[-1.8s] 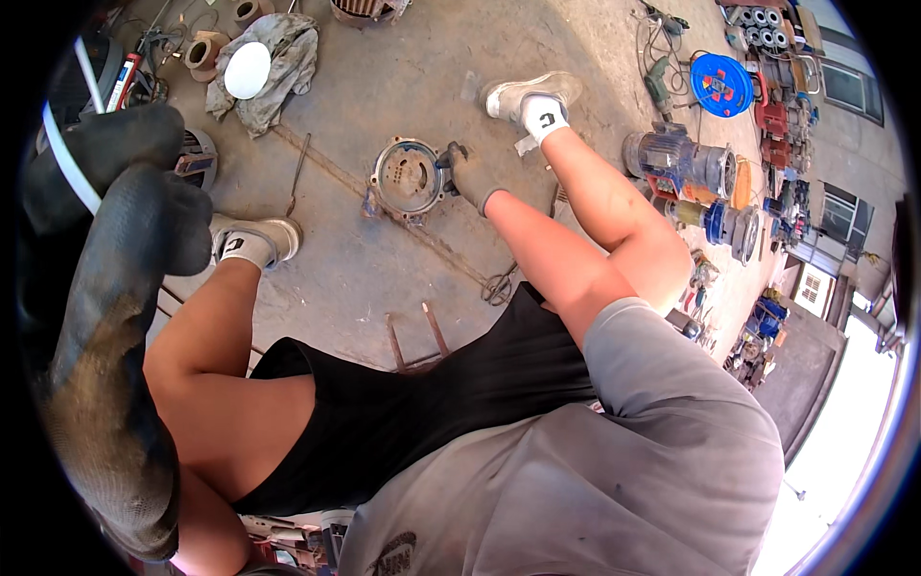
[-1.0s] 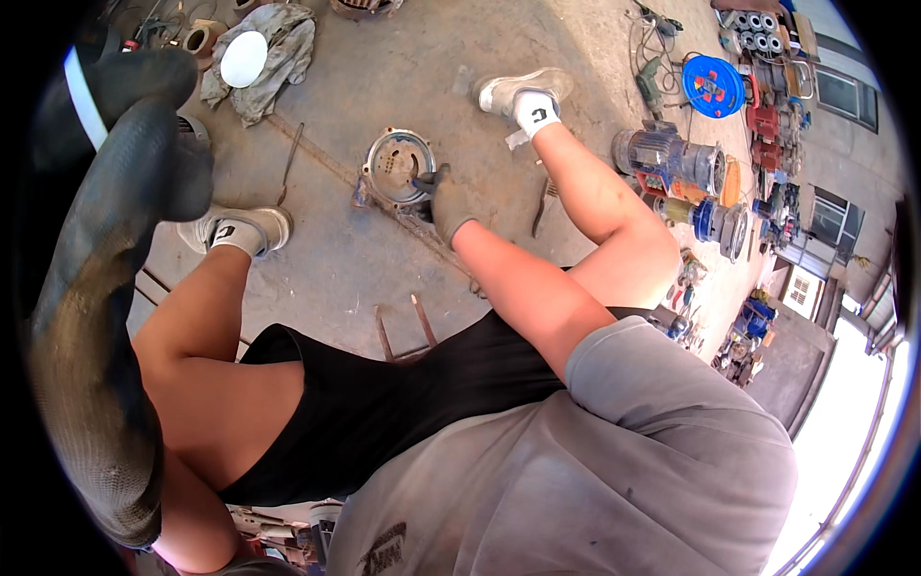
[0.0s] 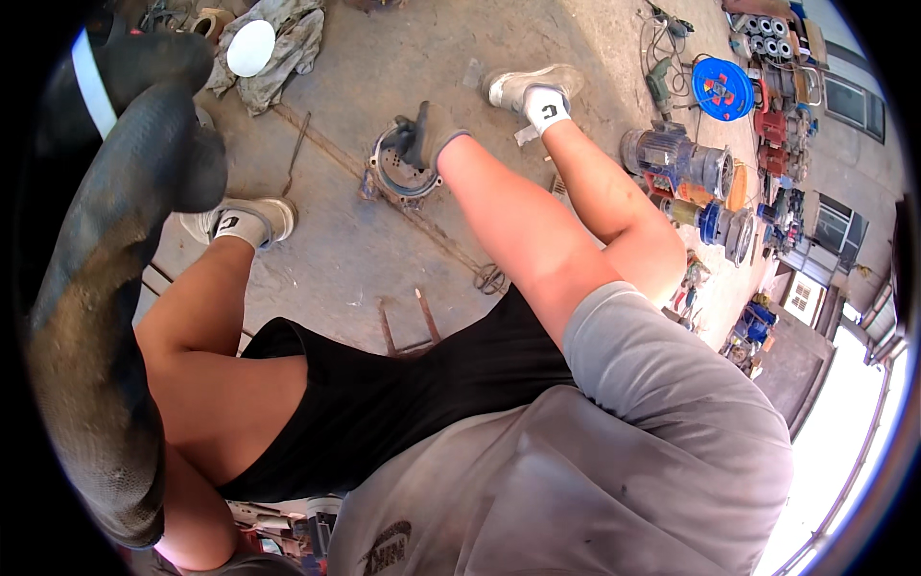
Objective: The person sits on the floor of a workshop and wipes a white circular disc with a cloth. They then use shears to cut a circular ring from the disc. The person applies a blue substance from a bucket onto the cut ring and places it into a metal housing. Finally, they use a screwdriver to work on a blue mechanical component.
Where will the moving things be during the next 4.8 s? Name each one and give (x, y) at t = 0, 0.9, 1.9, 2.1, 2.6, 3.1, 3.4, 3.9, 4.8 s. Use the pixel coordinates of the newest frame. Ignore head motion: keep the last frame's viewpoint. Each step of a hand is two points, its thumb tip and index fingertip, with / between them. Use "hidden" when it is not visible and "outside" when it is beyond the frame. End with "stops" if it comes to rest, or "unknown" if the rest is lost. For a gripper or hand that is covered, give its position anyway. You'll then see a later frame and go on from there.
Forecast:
white gasket ring: (92, 84) (105, 65) (148, 10) (149, 29) (180, 56) (414, 140) (434, 86) (442, 74) (512, 94)
left hand: (145, 202)/(158, 120) (158, 181)/(177, 98) (178, 162)/(205, 72) (161, 174)/(189, 75) (234, 50)/(275, 12) (271, 36)/(408, 40) (289, 45)/(398, 32) (267, 34)/(403, 16) (349, 52)/(411, 78)
right hand: (420, 115)/(402, 118) (384, 164)/(390, 155) (420, 197)/(426, 194) (423, 170)/(414, 189) (390, 162)/(393, 150) (433, 202)/(520, 101) (399, 252)/(562, 137) (446, 202)/(491, 171) (567, 177)/(555, 136)

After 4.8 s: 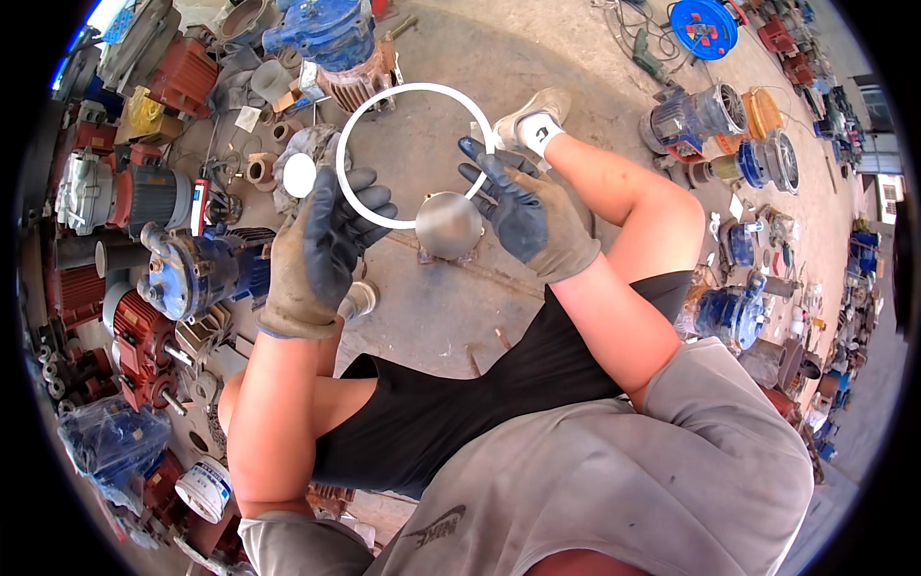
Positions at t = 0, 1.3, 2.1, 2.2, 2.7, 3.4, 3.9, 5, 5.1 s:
white gasket ring: (416, 156) (449, 229) stops
left hand: (317, 179)/(359, 175) (417, 242)/(413, 244) (423, 227)/(417, 241) (423, 227)/(415, 240) (423, 232)/(410, 242) (380, 276)/(368, 268) (318, 308)/(300, 290) (312, 319)/(296, 298) (313, 317)/(296, 297)
right hand: (488, 185)/(475, 162) (488, 218)/(497, 209) (466, 224)/(467, 214) (464, 216)/(465, 206) (443, 223)/(442, 205) (439, 251)/(433, 246) (434, 242)/(427, 238) (453, 205)/(456, 203) (443, 206)/(447, 205)

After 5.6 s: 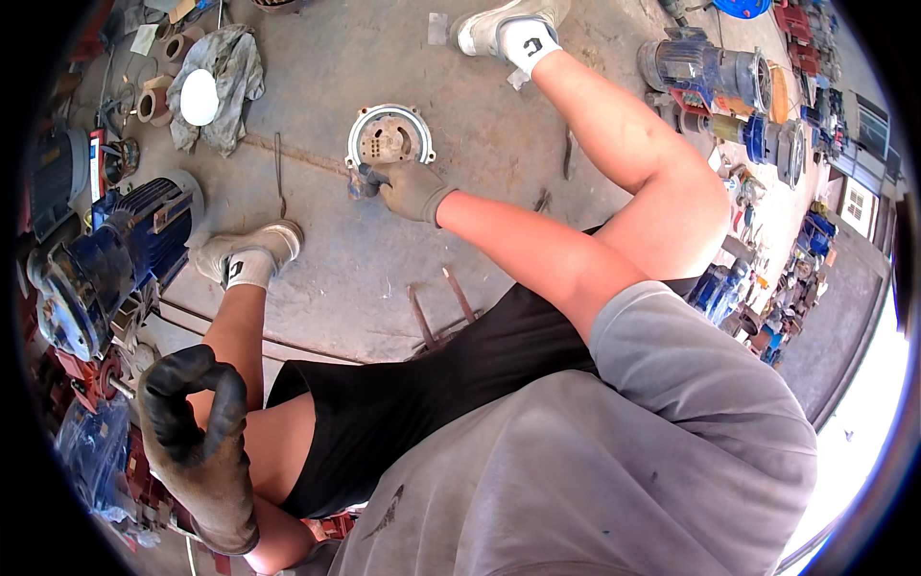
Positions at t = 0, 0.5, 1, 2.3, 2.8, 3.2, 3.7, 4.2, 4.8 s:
left hand: (226, 385)/(195, 358) (228, 374)/(200, 350) (231, 377)/(200, 348) (242, 374)/(212, 344) (244, 368)/(215, 336) (242, 374)/(211, 342) (240, 378)/(210, 349) (240, 379)/(208, 345) (250, 382)/(215, 349)
right hand: (384, 181)/(373, 174) (424, 128)/(414, 122) (423, 187)/(422, 173) (412, 141)/(406, 133) (392, 147)/(390, 138) (421, 180)/(422, 171) (373, 134)/(373, 121) (426, 148)/(425, 134) (422, 206)/(409, 188)

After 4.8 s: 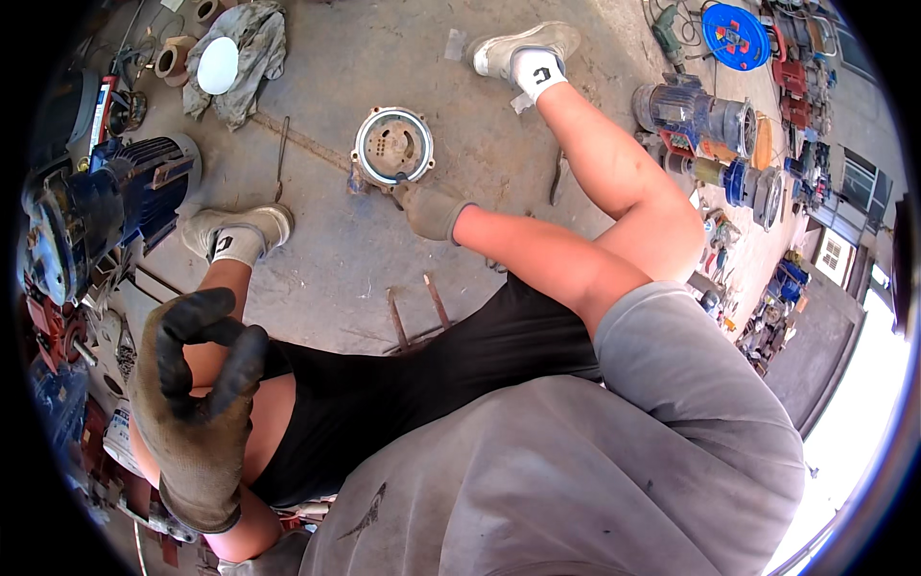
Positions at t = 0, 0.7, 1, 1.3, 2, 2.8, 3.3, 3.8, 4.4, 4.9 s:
white gasket ring: (394, 147) (391, 149) (391, 147) (393, 147) (392, 149) (392, 151) (392, 151) (392, 151) (390, 140) (361, 118)
rusty blue metal pump housing: (393, 150) (393, 150) (393, 150) (393, 150) (393, 150) (393, 150) (393, 150) (393, 150) (393, 144) (328, 136)
left hand: (245, 341)/(214, 300) (245, 329)/(216, 285) (247, 335)/(219, 293) (240, 342)/(215, 297) (260, 330)/(235, 282) (133, 173)/(222, 134) unknown
right hand: (415, 211)/(404, 192) (420, 144)/(415, 140) (422, 200)/(417, 189) (410, 191)/(407, 176) (416, 186)/(416, 168) (293, 333)/(293, 315) (421, 203)/(435, 203) (415, 208)/(428, 201) (431, 177)/(435, 155) (374, 110)/(379, 97)

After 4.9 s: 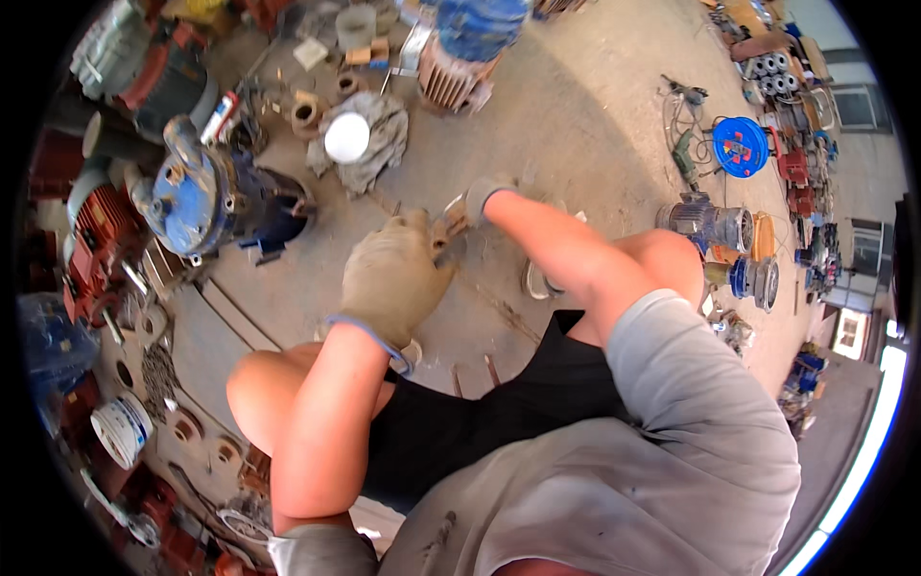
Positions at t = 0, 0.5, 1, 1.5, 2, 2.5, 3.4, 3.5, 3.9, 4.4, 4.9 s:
white gasket ring: (475, 219) (456, 199) (330, 340) hidden hidden hidden hidden hidden hidden hidden hidden
rusty blue metal pump housing: (449, 228) (469, 214) (417, 307) hidden hidden hidden (247, 543) stops
left hand: (443, 243)/(418, 231) (494, 285)/(484, 294) (372, 338)/(422, 346) (190, 533)/(245, 513) outside/(212, 570) outside (295, 519)/(281, 516) (293, 516)/(279, 514) (293, 512)/(281, 515) stops
right hand: (477, 216)/(478, 207) (517, 211)/(524, 204) (520, 273)/(538, 246) unknown

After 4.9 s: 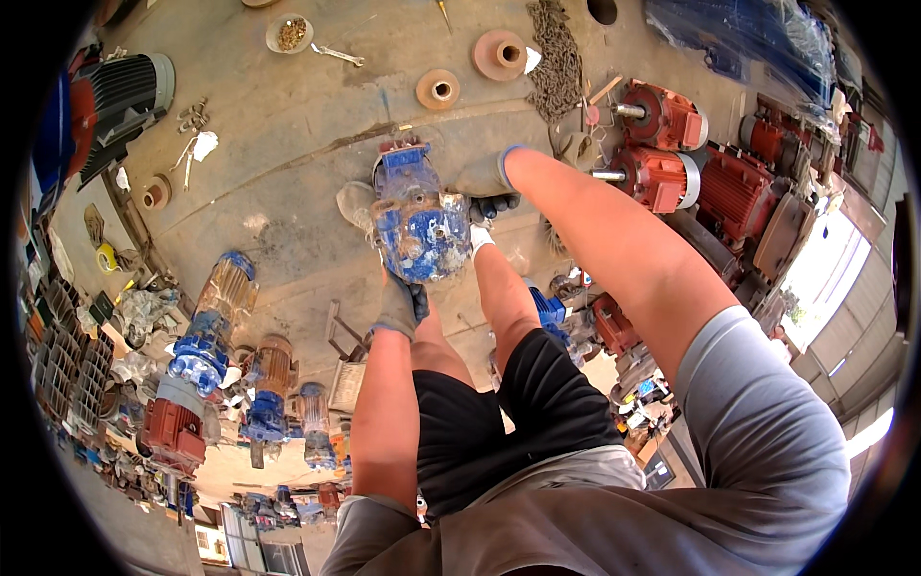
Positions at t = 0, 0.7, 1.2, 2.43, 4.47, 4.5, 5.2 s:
rusty blue metal pump housing: (423, 238) (422, 237) (421, 234) (415, 221) (426, 233) stops
green-handled screwdriver: (443, 12) (443, 12) hidden hidden (476, 20) (510, 34) (522, 187)
left hand: (391, 260)/(409, 284) (398, 259)/(408, 283) (402, 262)/(407, 281) (405, 271)/(386, 270) (395, 206)/(380, 182) (393, 206)/(382, 181) (379, 195)/(387, 168)
right hand: (450, 197)/(474, 213) (439, 189)/(473, 211) (439, 189)/(457, 193) (477, 204)/(471, 199) (462, 48)/(458, 44) (472, 55)/(466, 50) (492, 227)/(474, 203)

